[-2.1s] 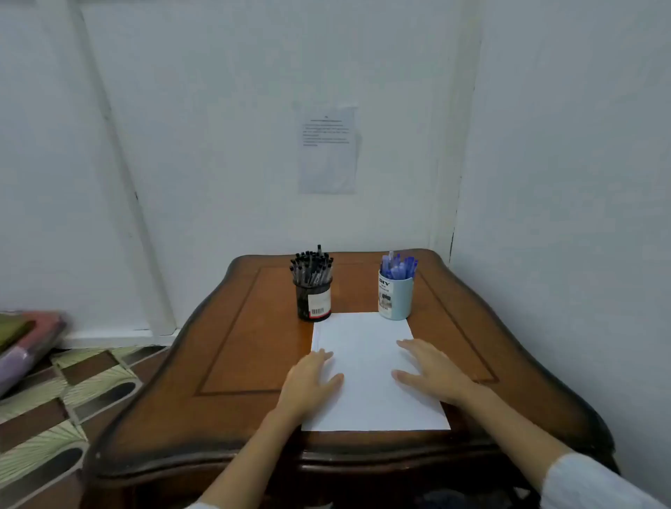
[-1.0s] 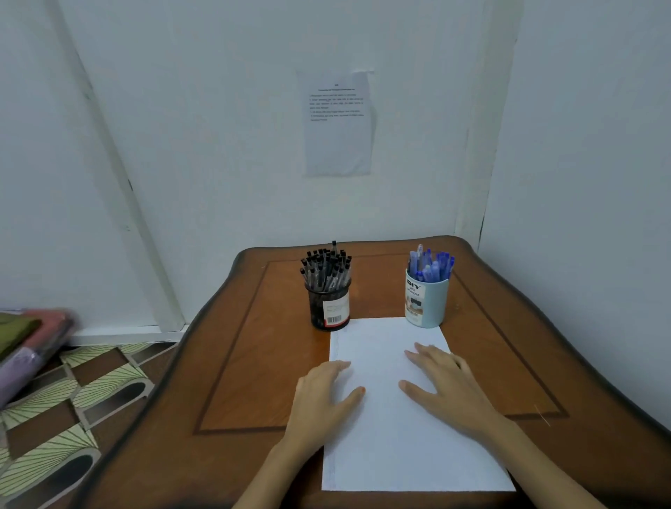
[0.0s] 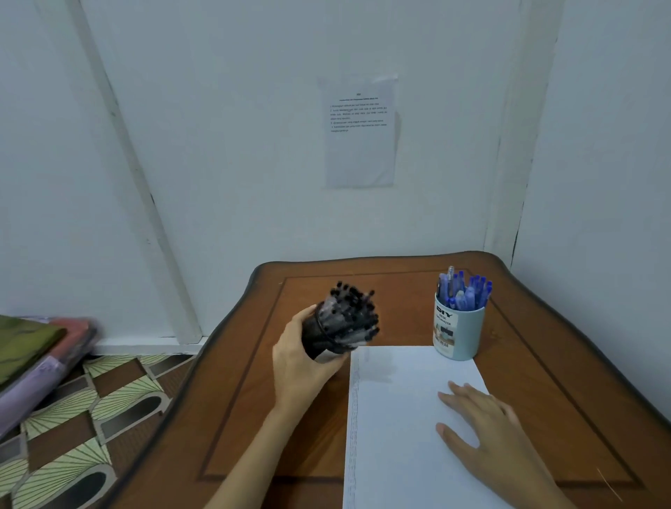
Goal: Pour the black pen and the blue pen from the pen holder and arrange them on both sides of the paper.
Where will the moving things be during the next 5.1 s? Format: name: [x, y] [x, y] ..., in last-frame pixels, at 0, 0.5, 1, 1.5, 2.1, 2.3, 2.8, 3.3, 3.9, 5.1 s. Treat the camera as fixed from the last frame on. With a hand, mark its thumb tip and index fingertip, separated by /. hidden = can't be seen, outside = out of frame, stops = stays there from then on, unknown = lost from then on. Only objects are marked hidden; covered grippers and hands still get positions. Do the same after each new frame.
black mesh pen holder: [326, 338] [306, 342] [255, 348] [217, 340] [210, 345] [246, 336] [336, 301] [353, 298] stops
light blue pen holder: [458, 329] [458, 329] [458, 329] [458, 329] [458, 329] [458, 329] [458, 329] [458, 329] [458, 329] [541, 368]
bunch of black pens: [347, 315] [357, 372] [337, 375] [324, 384] [316, 386] stops
bunch of blue pens: [462, 291] [462, 291] [462, 291] [462, 291] [462, 291] [462, 291] [462, 291] [462, 291] [462, 291] [500, 376]
left hand: [349, 351]/[319, 307] [311, 355]/[331, 331] [256, 384]/[274, 326] [211, 372]/[234, 317] [236, 361]/[190, 320] [278, 343]/[223, 304] [358, 304]/[316, 274] [370, 299]/[335, 274] [398, 385]/[373, 346] [414, 432]/[363, 365]
right hand: [430, 419]/[430, 383] [439, 421]/[434, 388] [440, 423]/[434, 392] [437, 426]/[429, 398] [438, 426]/[434, 396] [431, 431]/[435, 415] [426, 445]/[427, 411] [442, 429]/[425, 399] [469, 399]/[467, 385] [551, 399]/[530, 336]

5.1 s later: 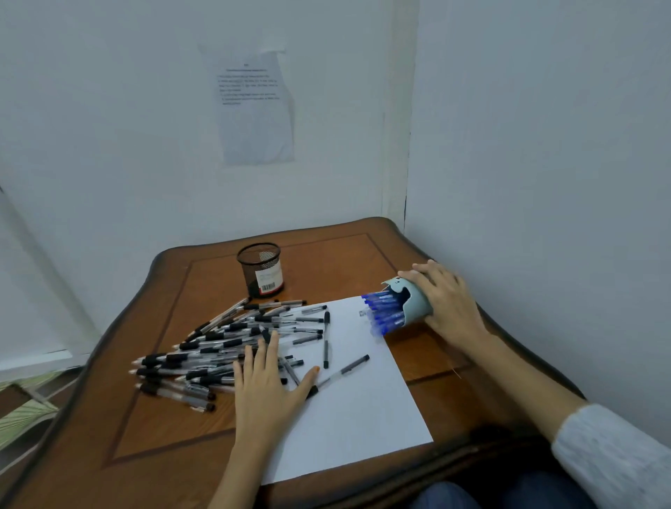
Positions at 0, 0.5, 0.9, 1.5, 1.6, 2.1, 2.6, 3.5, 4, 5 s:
light blue pen holder: [412, 299] [453, 287] [479, 278] [403, 281] [390, 276] [359, 262] stops
bunch of blue pens: [384, 311] [389, 331] [395, 340] [395, 340] [395, 340] [395, 340] [395, 340] [430, 341] [436, 339] [448, 340]
left hand: [314, 367]/[270, 325] [311, 363]/[267, 325] [312, 364]/[269, 326] [303, 361]/[273, 320] [302, 360]/[274, 320] [301, 356]/[272, 316] [299, 356]/[274, 317] [304, 358]/[275, 322] [329, 377]/[301, 323] [321, 370]/[302, 326]
right hand: [422, 321]/[403, 275] [481, 322]/[441, 271] [492, 310]/[477, 254] [388, 294]/[415, 263] [375, 290]/[402, 260] [346, 273]/[371, 248] [343, 295]/[353, 270] [347, 338]/[345, 309] [388, 345]/[382, 312] [347, 323]/[341, 305]

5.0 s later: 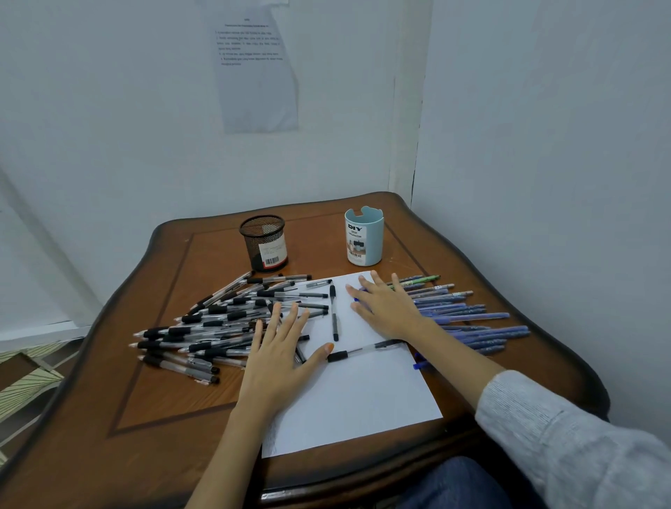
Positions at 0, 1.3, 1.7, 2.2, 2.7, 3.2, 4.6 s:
bunch of black pens: [225, 325] [225, 325] [234, 323] [218, 326] [199, 334] [199, 329] [190, 321]
clear pen with black grip: [362, 351] [367, 336] hidden hidden hidden hidden [243, 327]
left hand: [328, 345]/[307, 301] [374, 334]/[356, 298] [324, 319]/[319, 295] [293, 309]/[292, 283] [261, 301]/[254, 277] [284, 294]/[286, 272] [215, 344]/[214, 320]
right hand: [353, 299]/[347, 280] [398, 332]/[393, 311] [361, 334]/[360, 308] [353, 344]/[365, 347] [360, 346]/[368, 344] [343, 338]/[326, 304] [335, 343]/[327, 317]

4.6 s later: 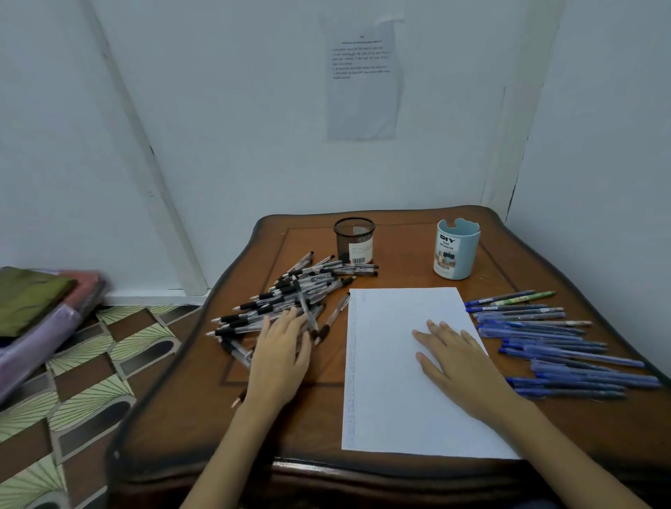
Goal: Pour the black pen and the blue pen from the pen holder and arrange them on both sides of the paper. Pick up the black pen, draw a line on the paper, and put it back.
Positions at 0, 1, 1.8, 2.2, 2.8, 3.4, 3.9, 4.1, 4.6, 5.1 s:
white sheet of paper: [417, 366] [417, 366] [417, 366] [429, 372] [434, 381] stops
clear pen with black grip: [332, 318] [327, 322] [399, 288] [441, 303] [417, 282] [392, 272] [384, 277] stops
left hand: [307, 328]/[308, 307] [280, 360]/[276, 321] [371, 366]/[365, 332] [370, 354]/[369, 331] [368, 330]/[365, 310] [368, 331]/[365, 308] [364, 336]/[366, 308] stops
right hand: [418, 350]/[410, 323] [335, 311]/[326, 303] [405, 269]/[404, 265] [451, 253]/[438, 284] [418, 262]/[382, 281] [361, 270]/[374, 285] [368, 284]/[374, 291] stops

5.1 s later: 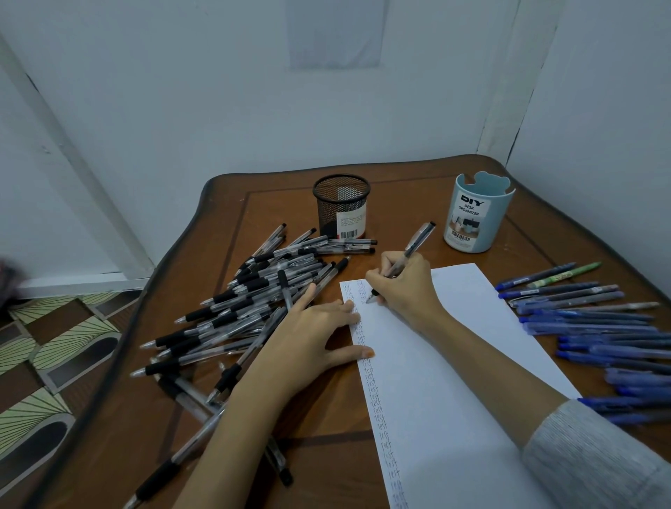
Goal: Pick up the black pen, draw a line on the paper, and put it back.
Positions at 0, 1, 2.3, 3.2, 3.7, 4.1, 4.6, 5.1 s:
clear pen with black grip: [402, 262] [424, 253] [411, 224] [425, 225] stops
clear pen with black grip: [347, 241] [347, 241] [347, 241] [350, 234] [443, 253] [429, 282] [419, 252] [399, 262]
right hand: [374, 271]/[386, 281] [404, 233]/[384, 244] [400, 226]/[406, 220] [372, 229]/[372, 226] [449, 190]/[440, 210] [414, 230]/[391, 223] [392, 231]/[384, 259] [364, 272]/[374, 285]

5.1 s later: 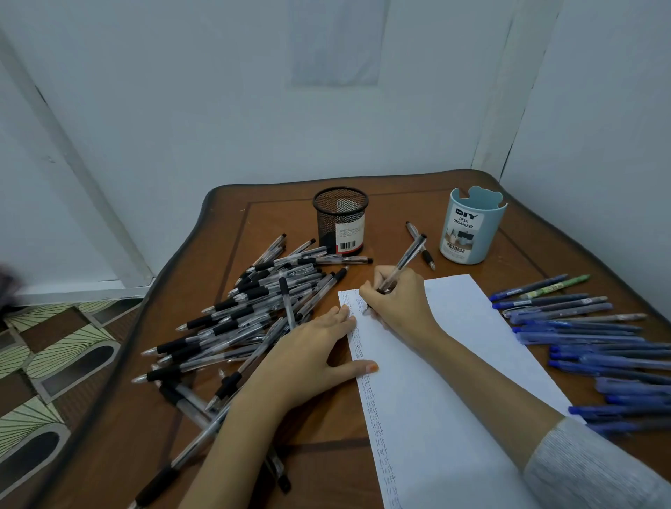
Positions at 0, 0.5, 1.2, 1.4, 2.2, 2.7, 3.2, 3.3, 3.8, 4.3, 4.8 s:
clear pen with black grip: [396, 273] [395, 274] [397, 274] [399, 272] [407, 276] [396, 285] [395, 249] [400, 246] [399, 243] stops
clear pen with black grip: [342, 260] [342, 260] [342, 260] [342, 260] [342, 260] [342, 260] [342, 260] [342, 260] [342, 260] [341, 262] [422, 252]
right hand: [362, 282]/[372, 295] [361, 287]/[371, 298] [363, 286]/[374, 297] [367, 283]/[378, 296] [400, 244]/[381, 257] [390, 253]/[370, 260] [391, 253]/[389, 243] [396, 248]/[399, 237] [399, 246]/[405, 240] [364, 261]/[361, 256] [445, 201]/[428, 210]

